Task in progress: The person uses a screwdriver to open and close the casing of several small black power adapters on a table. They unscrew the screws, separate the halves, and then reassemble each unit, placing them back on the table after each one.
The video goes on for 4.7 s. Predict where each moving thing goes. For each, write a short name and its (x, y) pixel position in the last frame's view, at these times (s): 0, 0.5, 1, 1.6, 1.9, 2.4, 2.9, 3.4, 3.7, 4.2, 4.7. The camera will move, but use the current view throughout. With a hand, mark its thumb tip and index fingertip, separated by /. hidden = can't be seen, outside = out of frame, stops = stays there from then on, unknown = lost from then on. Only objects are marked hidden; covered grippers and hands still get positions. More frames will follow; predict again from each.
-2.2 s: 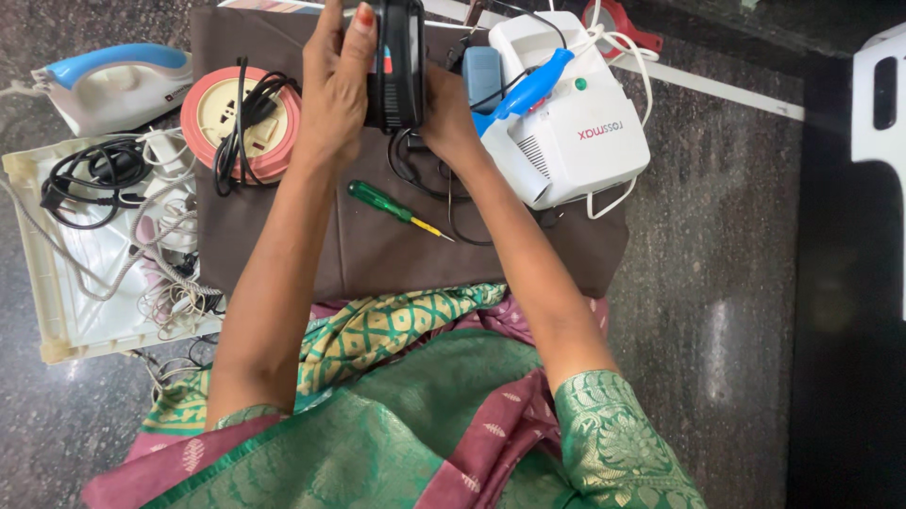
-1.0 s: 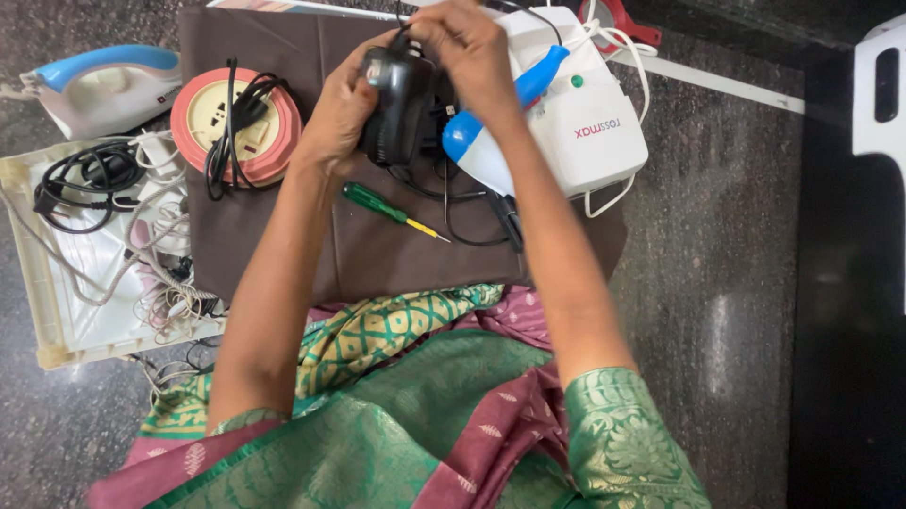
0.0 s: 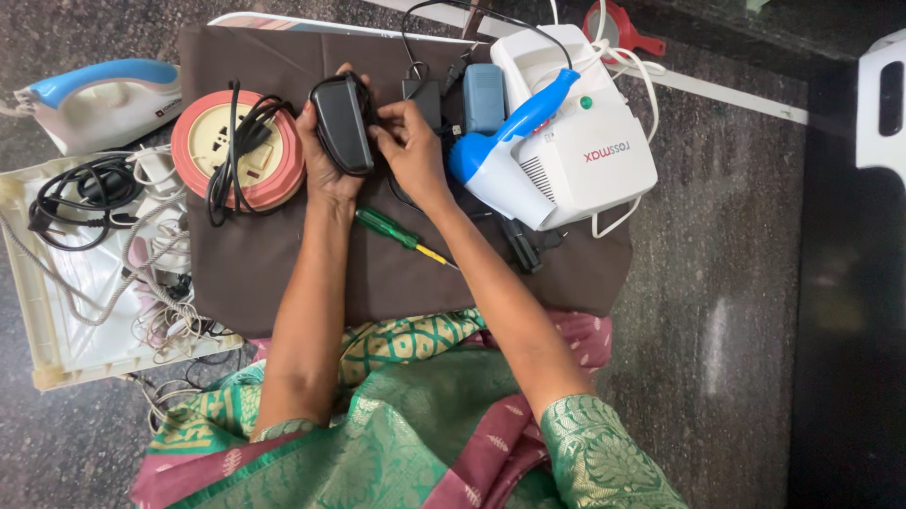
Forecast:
rounded black device with blue and red buttons: (344, 123) (346, 114) (348, 121) (355, 119) (349, 120) (358, 118) (365, 126) (354, 116) (351, 118) (360, 112) (369, 114)
left hand: (308, 105)/(345, 70) (309, 101)/(347, 62) (314, 96)/(359, 76) (317, 95)/(355, 84) (311, 99)/(362, 88) (320, 98)/(355, 91) (331, 105)/(353, 89) (316, 99)/(345, 91) (311, 98)/(344, 92) (333, 93)/(352, 85) (297, 127)/(253, 92)
right hand: (375, 128)/(383, 115) (376, 122)/(377, 109) (378, 119)/(380, 119) (382, 116)/(386, 111) (380, 115)/(383, 119) (386, 113)/(388, 113) (393, 138)/(391, 114) (390, 128)/(388, 126) (388, 133)/(384, 122) (382, 128)/(391, 113) (363, 136)/(398, 94)

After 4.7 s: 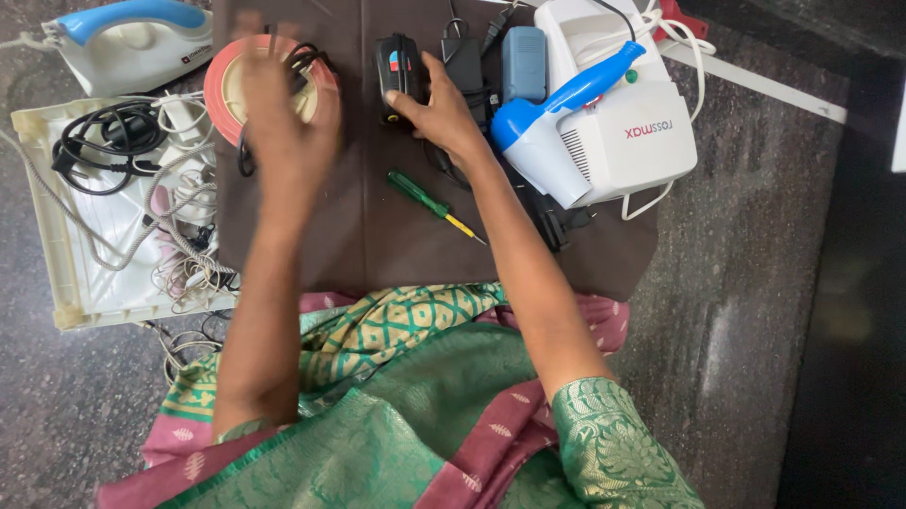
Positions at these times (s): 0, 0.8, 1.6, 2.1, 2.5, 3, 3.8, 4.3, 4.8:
rounded black device with blue and red buttons: (399, 78) (384, 70) (390, 48) (400, 55) stops
round pink extension reel: (269, 92) (281, 96) (283, 56) (288, 68) stops
rectangular black power adapter: (466, 78) (466, 78) (466, 78) (466, 78) (466, 78) (466, 78) (459, 98) (517, 118) (509, 191)
left hand: (325, 87)/(282, 45) (251, 78)/(224, 58) (243, 42)/(212, 16) (210, 62)/(188, 33) (231, 91)/(194, 62) (252, 104)/(200, 74) (262, 120)/(214, 91) (304, 134)/(283, 101) (479, 181)/(464, 125)
right hand: (391, 101)/(430, 59) (383, 94)/(424, 54) (368, 74)/(432, 42) (368, 106)/(426, 53) (426, 130)/(464, 75) (433, 136)/(460, 86) (432, 125)/(468, 81) (493, 109)/(516, 71) (486, 114)/(502, 75)

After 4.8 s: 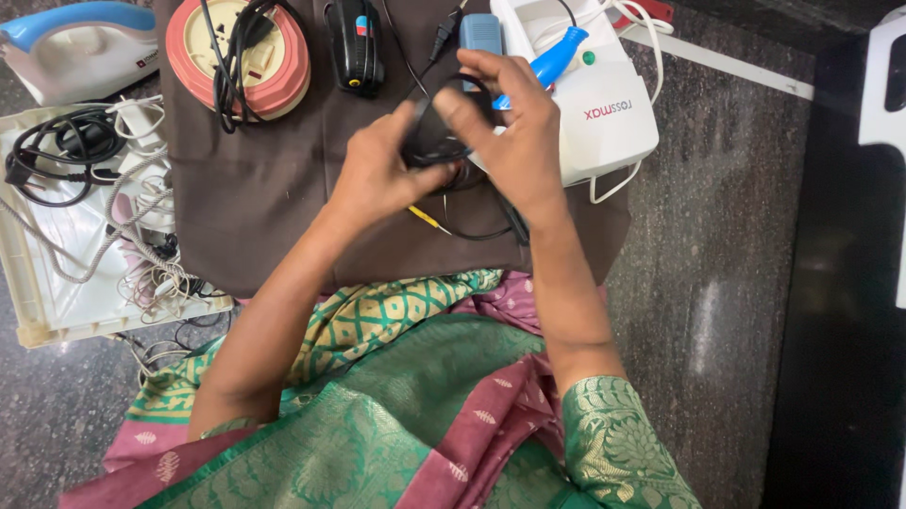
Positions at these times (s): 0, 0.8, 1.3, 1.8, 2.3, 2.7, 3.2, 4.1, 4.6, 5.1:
rectangular black power adapter: (432, 134) (379, 74) (373, 94) (206, 48) (190, 31) (346, 82) (413, 156) (21, 122) (19, 142) (17, 169)
left hand: (452, 167)/(433, 112) (365, 113)/(367, 57) (332, 81)/(329, 35) (163, 51)/(148, 17) (143, 56)/(165, 19) (302, 85)/(317, 50) (423, 132)/(419, 103) outside unknown
right hand: (453, 99)/(466, 58) (421, 137)/(426, 69) (459, 106)/(464, 40) (763, 0)/outside (692, 9)/outside (458, 106)/outside (408, 29)/(390, 23) unknown

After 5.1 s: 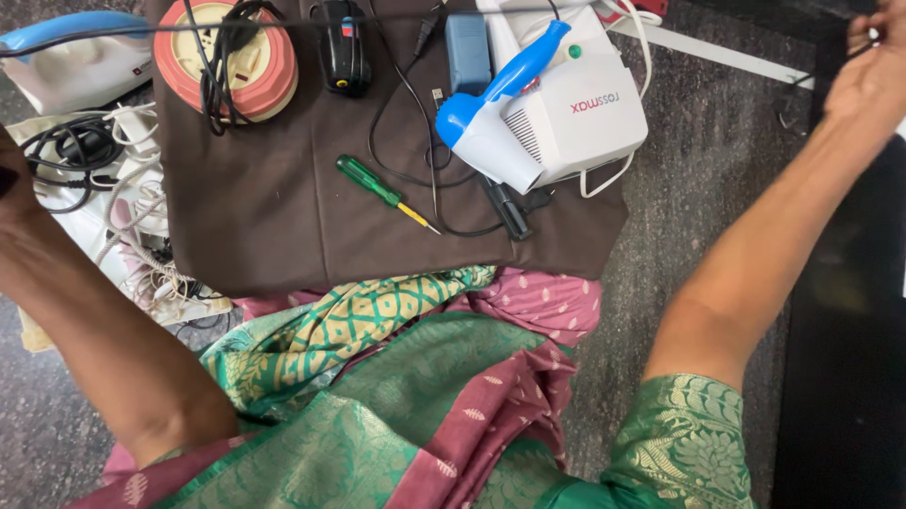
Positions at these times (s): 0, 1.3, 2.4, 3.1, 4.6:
rectangular black power adapter: (6, 181) (330, 121) (310, 100) (297, 115) (365, 146)
green and yellow screwdriver: (386, 194) (386, 184) (395, 107) (366, 178) hidden
left hand: outside (311, 73)/(327, 55) (253, 48)/(305, 27) (235, 57)/(307, 51) (374, 175)/(376, 112)
right hand: outside (385, 197)/(386, 170) (393, 140)/(402, 117) (361, 113)/(375, 59) (382, 200)/(388, 178)

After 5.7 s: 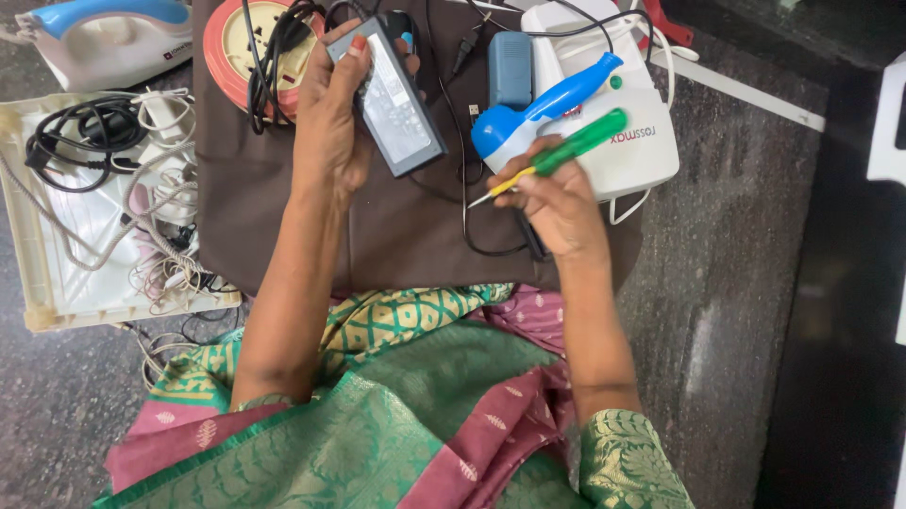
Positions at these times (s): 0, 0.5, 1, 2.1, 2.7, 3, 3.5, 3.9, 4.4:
rectangular black power adapter: (386, 99) (414, 91) (438, 119) (447, 122) (440, 113) (444, 118) hidden hidden hidden
green and yellow screwdriver: (553, 158) (638, 180) (591, 100) (529, 41) (495, 79) (478, 75) (477, 56) (477, 51) (492, 47)
left hand: (356, 43)/(364, 22) (363, 52)/(406, 46) (398, 90)/(433, 90) (458, 136)/(456, 77) (459, 127)/(455, 78) (465, 121)/(462, 71) (469, 101)/(475, 75) (470, 97)/(473, 77) (468, 91)/(470, 74)
right hand: (526, 182)/(531, 146) (570, 175)/(611, 142) (527, 111)/(548, 81) (510, 44)/(514, 31) (471, 101)/(472, 76) (456, 101)/(468, 68) (454, 88)/(478, 33) (456, 79)/(482, 28) (464, 78)/(479, 29)

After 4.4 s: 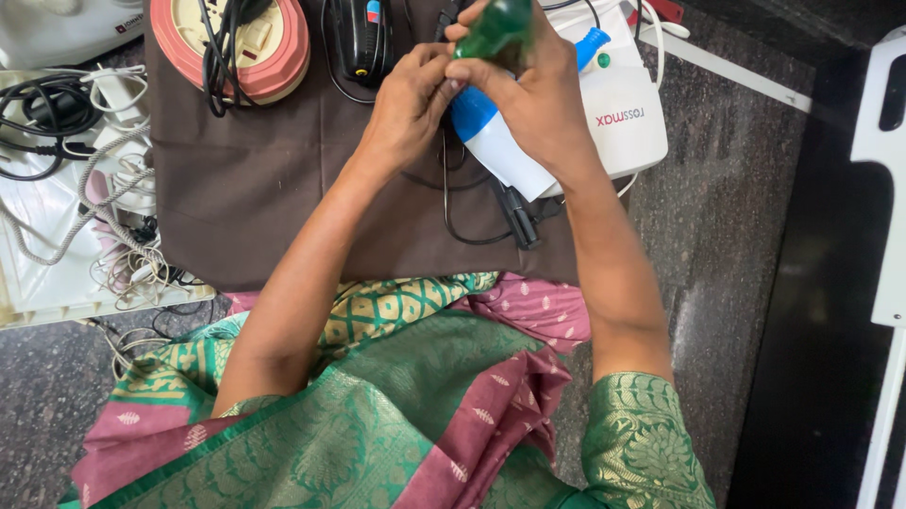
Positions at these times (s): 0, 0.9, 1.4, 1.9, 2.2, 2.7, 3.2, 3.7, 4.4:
rectangular black power adapter: hidden hidden (446, 87) (441, 89) (437, 90) (438, 89) (432, 96) (399, 58) (332, 16)
green and yellow screwdriver: (486, 35) (473, 33) (492, 37) (474, 35) (455, 35) (455, 31) (465, 47) (431, 188) (422, 195)
left hand: (458, 81)/(460, 63) (463, 85)/(466, 68) (467, 103)/(459, 56) (464, 99)/(449, 50) (458, 98)/(446, 52) (457, 100)/(448, 55) (453, 100)/(450, 48) (416, 61)/(391, 12) outside
right hand: (455, 67)/(471, 16) (461, 66)/(472, 10) (463, 64)/(476, 14) (449, 73)/(461, 24) (436, 67)/(455, 14) (433, 66)/(455, 15) (430, 81)/(461, 35) (426, 208)/(428, 176) (429, 51)/outside

